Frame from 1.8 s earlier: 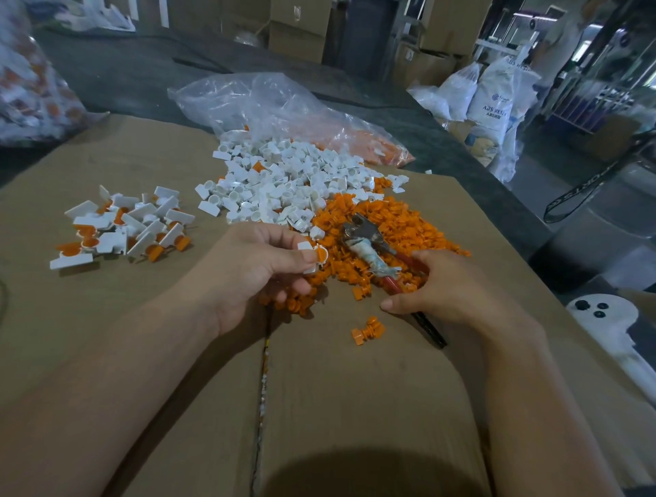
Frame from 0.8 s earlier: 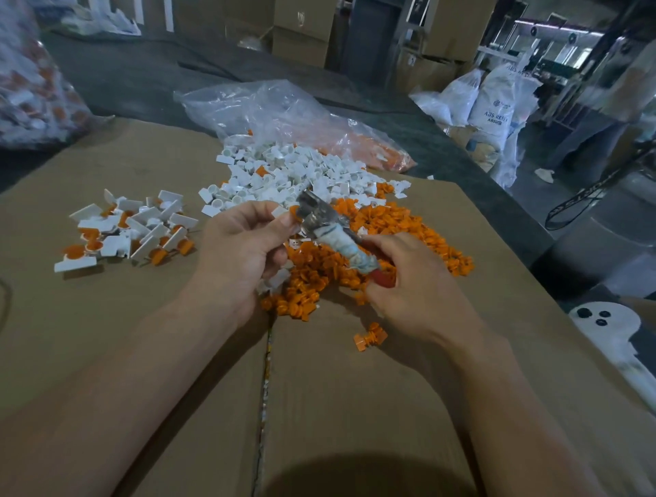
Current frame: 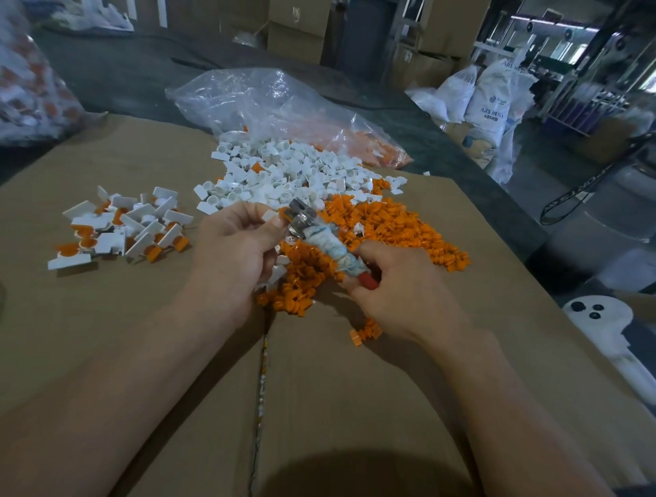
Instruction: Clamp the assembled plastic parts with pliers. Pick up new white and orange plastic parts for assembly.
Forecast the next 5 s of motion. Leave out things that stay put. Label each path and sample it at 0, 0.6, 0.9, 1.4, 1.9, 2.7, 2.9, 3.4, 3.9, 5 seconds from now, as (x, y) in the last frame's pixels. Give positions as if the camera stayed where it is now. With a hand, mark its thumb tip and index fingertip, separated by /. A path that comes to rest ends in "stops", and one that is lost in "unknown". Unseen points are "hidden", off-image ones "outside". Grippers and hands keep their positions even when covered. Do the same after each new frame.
pliers with taped red handles: (340, 253) (355, 237) (381, 238) (381, 256) (381, 259) (371, 227) stops
assembled white and orange clip: (276, 216) (245, 193) hidden hidden hidden (191, 229) stops
white plastic clip part: hidden hidden hidden (243, 230) (266, 240) (311, 259) (312, 259) (317, 254) (313, 251) (309, 256)
orange plastic cap part: hidden hidden hidden hidden hidden (344, 251) (338, 248) (329, 257) (324, 261) (322, 261)
left hand: (281, 219)/(278, 224) (261, 197)/(256, 185) (219, 220)/(228, 220) (235, 231)/(244, 216) (231, 195)/(245, 201) (309, 268)/(313, 255) (312, 268)/(315, 254) (321, 267)/(323, 247) (324, 256)/(327, 247) (317, 263)/(319, 257)
right hand: (337, 275)/(347, 273) (342, 258)/(357, 228) (365, 259)/(395, 228) (370, 265)/(399, 233) (369, 248)/(379, 226) (343, 249)/(339, 243) (336, 247)/(337, 236) (327, 259)/(334, 267) (314, 266)/(321, 271) (319, 272)/(314, 241)

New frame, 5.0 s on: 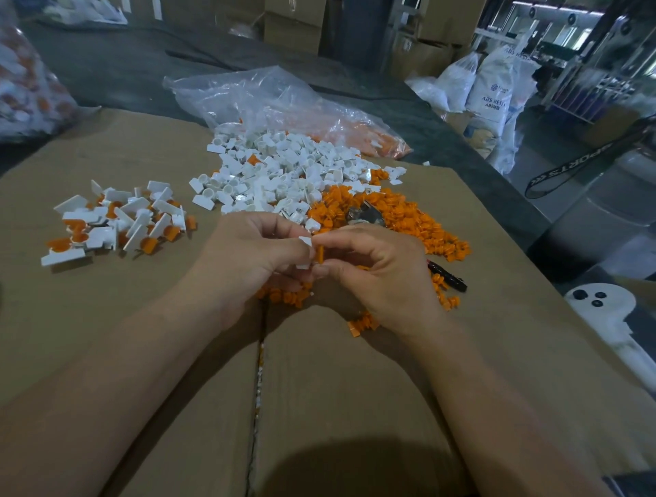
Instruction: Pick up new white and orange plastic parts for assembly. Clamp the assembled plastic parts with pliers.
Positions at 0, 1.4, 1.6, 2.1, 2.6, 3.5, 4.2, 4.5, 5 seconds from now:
pliers with taped red handles: (367, 216) (367, 216) (367, 216) (367, 216) (367, 216) (397, 226) (340, 234) (338, 238) (336, 244)
white plastic clip part: (305, 247) (310, 247) (306, 246) (308, 250) (308, 248) (287, 221) (260, 198) (262, 202) (260, 205)
orange plastic cap part: (319, 252) (323, 253) (319, 248) (321, 252) (321, 252) (298, 226) (276, 198) (277, 202) (276, 206)
left hand: (314, 254)/(315, 248) (320, 254)/(317, 249) (313, 253)/(315, 245) (319, 260)/(316, 251) (319, 256)/(310, 247) (296, 232)/(292, 223) (278, 201)/(269, 197) (280, 204)/(270, 201) (279, 210)/(268, 206)
right hand: (315, 263)/(310, 232) (325, 254)/(316, 239) (319, 259)/(311, 227) (317, 258)/(308, 233) (320, 260)/(321, 219) (409, 258)/(411, 241) (354, 262)/(354, 205) (353, 267)/(345, 224) (353, 270)/(344, 254)

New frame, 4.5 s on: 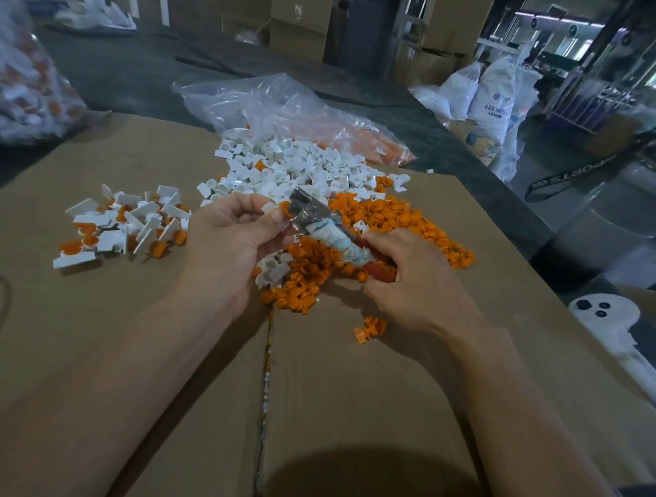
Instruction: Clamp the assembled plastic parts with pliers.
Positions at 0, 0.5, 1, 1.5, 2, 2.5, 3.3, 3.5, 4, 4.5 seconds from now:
pliers with taped red handles: (345, 245) (343, 251) (339, 251) (335, 251) (333, 251) (336, 250) (330, 251) (332, 249) (328, 250) (337, 245)
left hand: (288, 211)/(279, 208) (287, 216)/(277, 212) (281, 217)/(272, 214) (278, 219)/(270, 215) (277, 219)/(269, 215) (282, 219)/(276, 214) (278, 221)/(271, 216) (279, 215)/(270, 212) (278, 219)/(271, 214) (271, 211)/(262, 197)
right hand: (360, 274)/(351, 231) (359, 277)/(350, 260) (343, 273)/(345, 263) (338, 272)/(355, 273) (337, 272)/(351, 273) (334, 272)/(344, 268) (331, 272)/(345, 271) (334, 271)/(339, 265) (323, 274)/(333, 258) (328, 266)/(340, 234)

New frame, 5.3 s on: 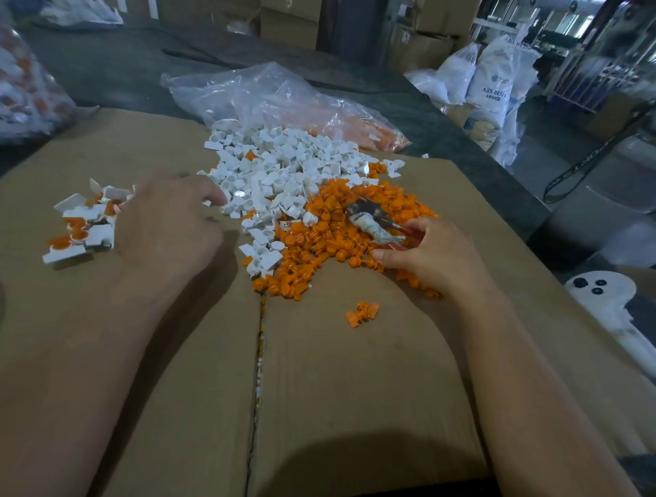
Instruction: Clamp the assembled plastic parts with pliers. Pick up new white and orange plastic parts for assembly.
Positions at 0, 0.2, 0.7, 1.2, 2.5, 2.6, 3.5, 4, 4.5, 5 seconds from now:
pliers with taped red handles: (378, 230) (379, 235) (359, 212) (361, 206) stops
white plastic clip part: hidden hidden hidden (303, 218) (315, 231) (314, 234) (316, 225) (310, 227) (303, 227) (304, 227)
left hand: (210, 219)/(223, 198) (240, 223)/(253, 212) (256, 209)/(246, 206) (298, 219)/(306, 215) (315, 252)/(323, 224) (317, 255)/(329, 222) (319, 248)/(324, 209) (320, 240)/(318, 231) (315, 244)/(313, 239) (322, 250)/(321, 240)
right hand: (369, 248)/(400, 217) (368, 249)/(395, 222) (352, 222)/(354, 210) (311, 267)/(305, 253) (324, 238)/(317, 216) (325, 237)/(314, 219) (326, 236)/(326, 224) (315, 244)/(317, 225) (315, 247)/(309, 214) (313, 247)/(309, 219)

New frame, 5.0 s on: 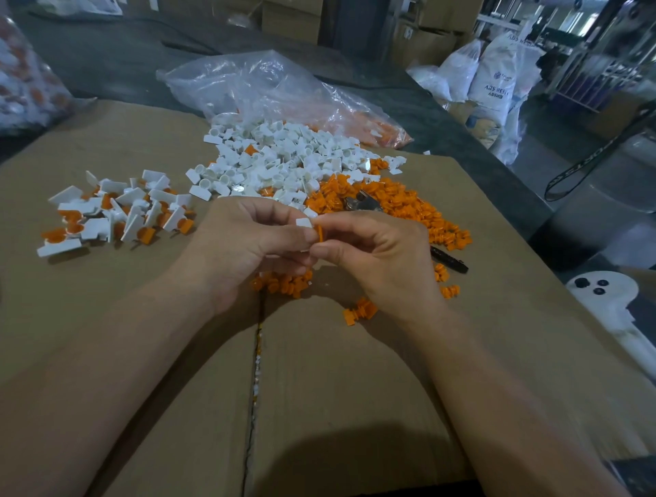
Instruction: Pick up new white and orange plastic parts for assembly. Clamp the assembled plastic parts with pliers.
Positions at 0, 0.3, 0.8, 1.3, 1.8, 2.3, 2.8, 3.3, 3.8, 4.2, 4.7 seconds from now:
pliers with taped red handles: (364, 203) (364, 203) (364, 203) (364, 203) (364, 203) (379, 235) (371, 195) (338, 218) (337, 224) (324, 226) (359, 205)
white plastic clip part: (304, 223) (303, 225) (304, 233) (302, 236) (300, 230) (297, 226) (276, 197) (262, 182) (261, 187) (253, 189) (229, 177)
orange plastic cap part: (320, 233) (317, 234) (317, 238) (316, 241) (312, 232) (311, 228) (290, 197) (278, 180) (277, 185) (267, 188) (253, 181)
left hand: (323, 246)/(322, 237) (319, 244)/(318, 239) (317, 251)/(314, 245) (314, 253)/(311, 251) (313, 243)/(305, 236) (311, 238)/(301, 235) (295, 202)/(281, 198) (279, 184)/(269, 184) (281, 190)/(271, 189) (266, 196)/(260, 197) (248, 180)/(247, 168)
right hand: (313, 244)/(310, 215) (309, 251)/(311, 202) (315, 251)/(305, 223) (313, 251)/(306, 220) (367, 231)/(385, 200) (379, 264)/(405, 236) (391, 231)/(381, 187) (358, 249)/(345, 200) (357, 253)/(337, 221) (342, 253)/(334, 242) (353, 231)/(370, 191)

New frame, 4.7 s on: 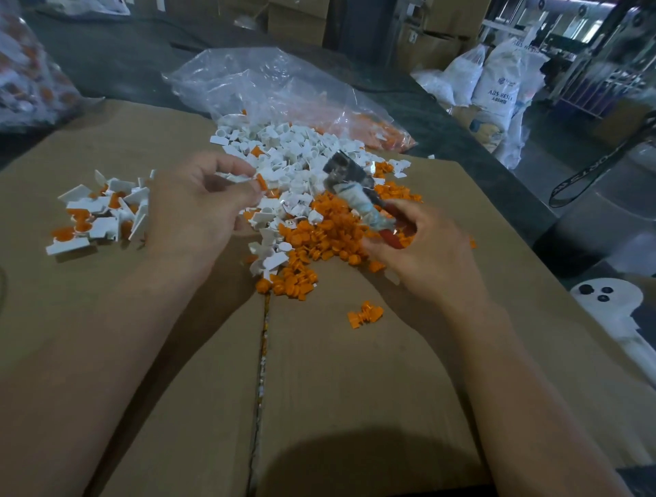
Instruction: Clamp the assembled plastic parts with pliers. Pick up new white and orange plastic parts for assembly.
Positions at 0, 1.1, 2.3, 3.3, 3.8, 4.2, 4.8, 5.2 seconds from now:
pliers with taped red handles: (366, 208) (377, 235) (366, 206) stops
white plastic clip part: hidden hidden (304, 222) (310, 238) (313, 235) (315, 237) (285, 245) (288, 252)
orange plastic cap part: hidden hidden hidden (334, 231) (335, 229) (334, 230) (329, 241) (327, 248)
left hand: (256, 181)/(255, 170) (226, 212)/(240, 208) (305, 228)/(302, 218) (326, 254)/(328, 226) (321, 245)/(327, 223) (319, 245)/(321, 236) (310, 248)/(319, 254) (310, 257)/(319, 263)
right hand: (359, 234)/(376, 195) (362, 260)/(395, 223) (310, 270)/(304, 255) (332, 237)/(326, 219) (332, 231)/(331, 219) (331, 232)/(329, 223) (327, 237)/(327, 233) (325, 248)/(324, 248)

